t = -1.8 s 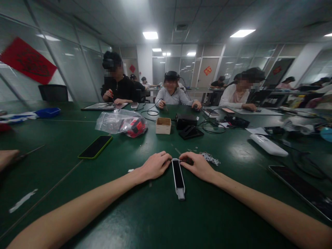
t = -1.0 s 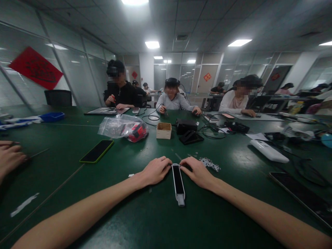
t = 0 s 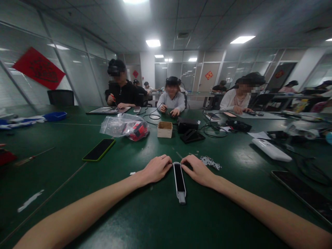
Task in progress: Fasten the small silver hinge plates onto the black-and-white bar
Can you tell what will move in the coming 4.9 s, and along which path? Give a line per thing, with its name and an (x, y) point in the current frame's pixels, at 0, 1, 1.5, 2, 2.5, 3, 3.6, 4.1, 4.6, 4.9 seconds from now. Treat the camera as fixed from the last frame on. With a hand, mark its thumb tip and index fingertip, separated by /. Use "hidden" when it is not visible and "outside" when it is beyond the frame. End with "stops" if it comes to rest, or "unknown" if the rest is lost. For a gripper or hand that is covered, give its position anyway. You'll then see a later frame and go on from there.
small silver hinge plate: hidden hidden (195, 154) (182, 163) (175, 166) (177, 164) stops
right hand: (182, 167)/(180, 166) (211, 158)/(210, 159) (198, 156)/(199, 159) (182, 163)/(181, 163) (176, 168)/(176, 167) (185, 164)/(182, 163) (185, 166)/(183, 167) stops

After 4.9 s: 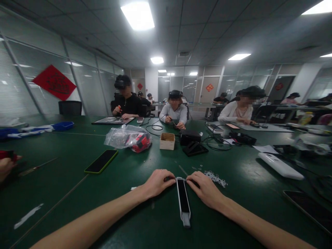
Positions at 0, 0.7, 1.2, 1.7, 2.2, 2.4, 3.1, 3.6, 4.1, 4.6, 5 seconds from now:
small silver hinge plate: hidden hidden hidden hidden hidden (218, 174) (186, 178) stops
right hand: (189, 182)/(185, 182) (188, 181)/(185, 182) (191, 180)/(187, 177) (221, 174)/(215, 173) (222, 175)/(219, 176) (221, 174)/(220, 176) (190, 179)/(187, 179) (190, 182)/(186, 180) stops

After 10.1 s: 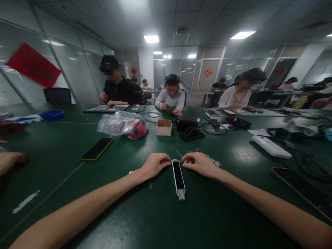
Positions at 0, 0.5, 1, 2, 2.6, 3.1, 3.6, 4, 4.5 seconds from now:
right hand: (183, 164)/(181, 163) (182, 163)/(179, 162) (181, 163)/(179, 162) (184, 163)/(181, 156) (209, 154)/(204, 153) (209, 154)/(204, 154) (209, 152)/(206, 152) (208, 156)/(204, 156) (209, 156)/(209, 158)

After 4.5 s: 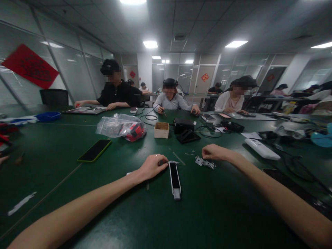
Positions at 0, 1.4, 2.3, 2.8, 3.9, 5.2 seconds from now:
small silver hinge plate: hidden (206, 156) (173, 159) (170, 161) (167, 163) (168, 162)
right hand: (205, 158)/(204, 160) (209, 157)/(209, 158) (172, 162)/(172, 161) (169, 161)/(169, 162) (181, 164)/(179, 164) (180, 165)/(179, 166)

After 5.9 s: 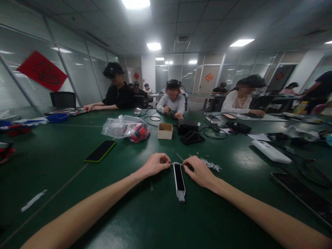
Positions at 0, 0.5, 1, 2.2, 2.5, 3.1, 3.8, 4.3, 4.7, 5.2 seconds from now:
small silver hinge plate: hidden hidden hidden (216, 165) (215, 164) (217, 164) (184, 163) (181, 164) stops
right hand: (184, 166)/(183, 166) (184, 165)/(183, 166) (193, 161)/(191, 160) (221, 165)/(217, 164) (222, 165)/(216, 164) (219, 161)/(220, 162) (185, 164)/(183, 163) (184, 166)/(183, 165) stops

